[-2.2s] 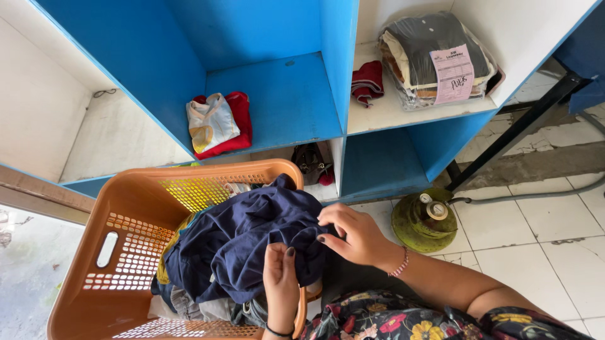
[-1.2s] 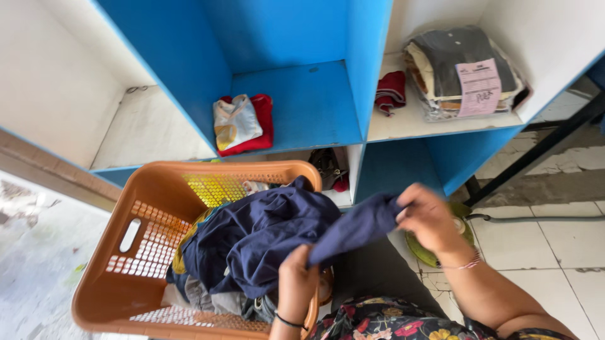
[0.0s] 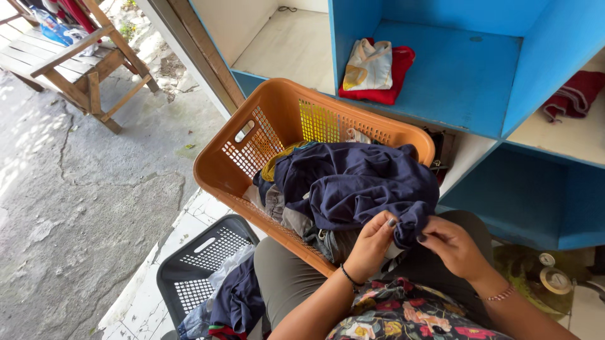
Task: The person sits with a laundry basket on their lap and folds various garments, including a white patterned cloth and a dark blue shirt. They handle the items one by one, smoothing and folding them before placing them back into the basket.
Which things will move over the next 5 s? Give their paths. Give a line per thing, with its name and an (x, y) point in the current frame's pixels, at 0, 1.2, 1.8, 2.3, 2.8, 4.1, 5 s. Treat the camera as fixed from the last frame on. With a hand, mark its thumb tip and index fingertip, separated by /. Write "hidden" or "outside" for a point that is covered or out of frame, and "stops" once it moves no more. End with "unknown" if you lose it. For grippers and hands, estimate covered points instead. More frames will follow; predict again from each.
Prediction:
left hand: (392, 224)/(397, 230) (413, 254)/(415, 229) (409, 234)/(407, 232) (375, 221)/(375, 211) (328, 221)/(320, 196) (353, 245)/(345, 237) (395, 245)/(394, 224)
right hand: (418, 241)/(418, 241) (437, 235)/(433, 229) (468, 204)/(466, 189) (490, 193)/(488, 186) (421, 217)/(419, 202) (396, 233)/(392, 216) (424, 231)/(422, 223)

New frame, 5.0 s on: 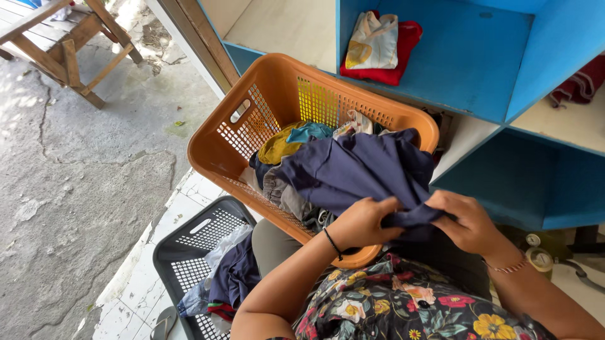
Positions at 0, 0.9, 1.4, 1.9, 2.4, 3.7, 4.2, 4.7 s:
large navy blue shirt: (364, 175) (386, 192) (431, 184) (360, 234) (398, 171) (240, 255) stops
orange laundry basket: (310, 156) (310, 156) (310, 156) (310, 156) (310, 156) (314, 136) stops
left hand: (400, 232)/(399, 210) (371, 204)/(374, 194) (318, 258)/(334, 249) (249, 249)/(260, 237) (340, 251)/(292, 196) (251, 212)/(220, 195) (324, 198)/(313, 175) (321, 200)/(311, 179)
right hand: (430, 217)/(428, 209) (431, 238)/(431, 181) (444, 160)/(455, 143) (390, 245)/(371, 213) (420, 167)/(426, 134) (347, 214)/(340, 204) (387, 200)/(377, 189) (363, 187)/(362, 172)

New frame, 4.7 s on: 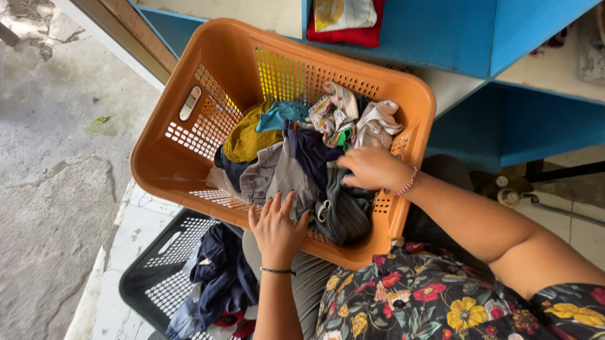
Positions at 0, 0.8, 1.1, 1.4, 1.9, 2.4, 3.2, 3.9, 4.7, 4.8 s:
small navy printed shirt: (314, 156) (323, 132) (340, 98) (322, 133) (333, 135) (339, 144) (318, 156) (316, 149) (315, 143) (315, 143)
left hand: (307, 213)/(291, 191) (313, 211)/(284, 175) (302, 169)/(294, 150) (306, 152)/(300, 143) (310, 169)/(298, 149) (250, 133)/(254, 130) (330, 161)/(319, 143) (330, 162)/(315, 136) (321, 147)/(326, 131) (312, 145)/(314, 130)
right hand: (348, 185)/(343, 167) (339, 138)/(340, 128) (379, 87)/(370, 69) (339, 149)/(336, 121) (363, 120)/(358, 121) (407, 115)/(401, 104) (355, 116)/(349, 114) (353, 116)/(350, 118) (344, 128)/(339, 127) (332, 145)/(330, 131)

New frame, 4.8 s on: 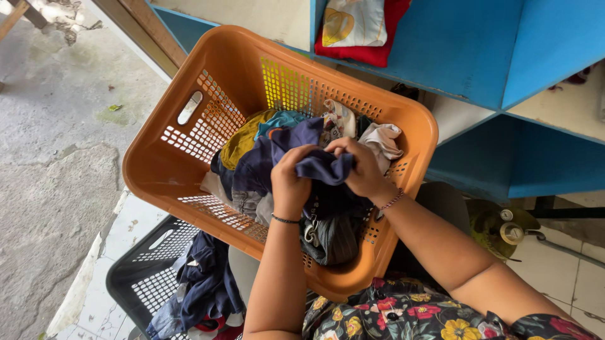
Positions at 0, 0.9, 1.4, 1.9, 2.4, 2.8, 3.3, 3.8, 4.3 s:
small navy printed shirt: (312, 161) (310, 159) (321, 156) (324, 164) (320, 158) (317, 168) (320, 172) (322, 157) (324, 172)
left hand: (311, 162)/(314, 148) (290, 146)/(291, 136) (308, 149)/(267, 126) (295, 148)/(294, 148) (297, 146)/(297, 152) (296, 147)/(300, 155) (313, 154)/(312, 153) (314, 150)/(305, 143) (303, 155)/(305, 149)
right hand: (330, 163)/(330, 150) (336, 149)/(343, 129) (351, 138)/(342, 132) (348, 140)/(353, 140) (345, 141)/(351, 137) (337, 149)/(341, 148) (324, 169)/(330, 166) (337, 152)/(339, 150) (353, 155)/(350, 155)

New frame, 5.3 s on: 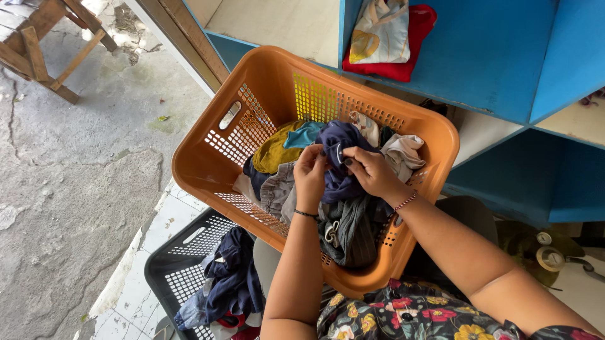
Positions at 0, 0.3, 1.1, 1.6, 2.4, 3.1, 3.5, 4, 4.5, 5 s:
small navy printed shirt: (342, 161) (344, 167) (340, 160) (341, 160) (345, 161) (341, 163) (357, 161) (344, 161) (334, 160) (333, 162)
left hand: (323, 156)/(324, 148) (323, 153)/(323, 152) (335, 157)/(340, 158) (322, 154)/(325, 157) (342, 161)/(335, 162) (334, 154)/(329, 154) (343, 165)/(340, 156) (296, 145)/(301, 147) (344, 155)/(344, 160) (323, 149)/(328, 156)
right hand: (348, 164)/(342, 156) (343, 169)/(347, 162) (347, 164)/(350, 155) (349, 168)/(350, 165) (367, 149)/(368, 147) (350, 170)/(349, 165) (378, 147)/(371, 140) (395, 135)/(386, 135) (359, 154)/(360, 145) (343, 168)/(348, 161)

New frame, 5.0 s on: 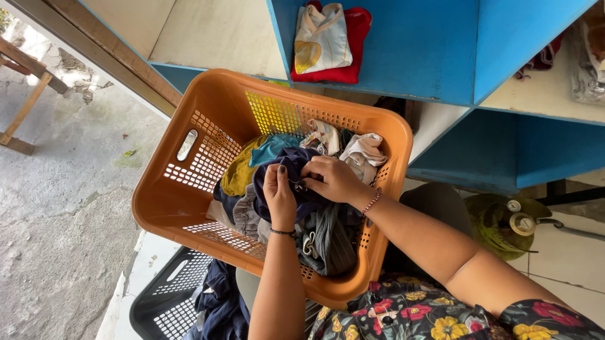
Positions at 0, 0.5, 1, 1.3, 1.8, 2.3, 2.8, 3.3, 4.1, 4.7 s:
small navy printed shirt: (293, 179) (297, 178) (316, 170) (331, 174) (349, 192) (347, 177) (363, 192) (357, 206) (367, 219) (387, 207)
left hand: (281, 168)/(288, 173) (290, 167)/(292, 166) (307, 177)/(305, 166) (309, 181)/(312, 171) (318, 165)/(319, 162) (264, 177)/(270, 164) (311, 203)/(307, 197) (370, 226)/(362, 212) (317, 217)/(320, 220) (316, 231)/(315, 229)
right hand: (303, 184)/(306, 176) (304, 180)/(305, 169) (354, 140)/(348, 143) (394, 156)/(387, 158) (462, 142)/(473, 139) (420, 169)/(423, 168) (416, 206)/(419, 198) (393, 222)/(393, 201) (427, 210)/(416, 205) (459, 167)/(461, 165)

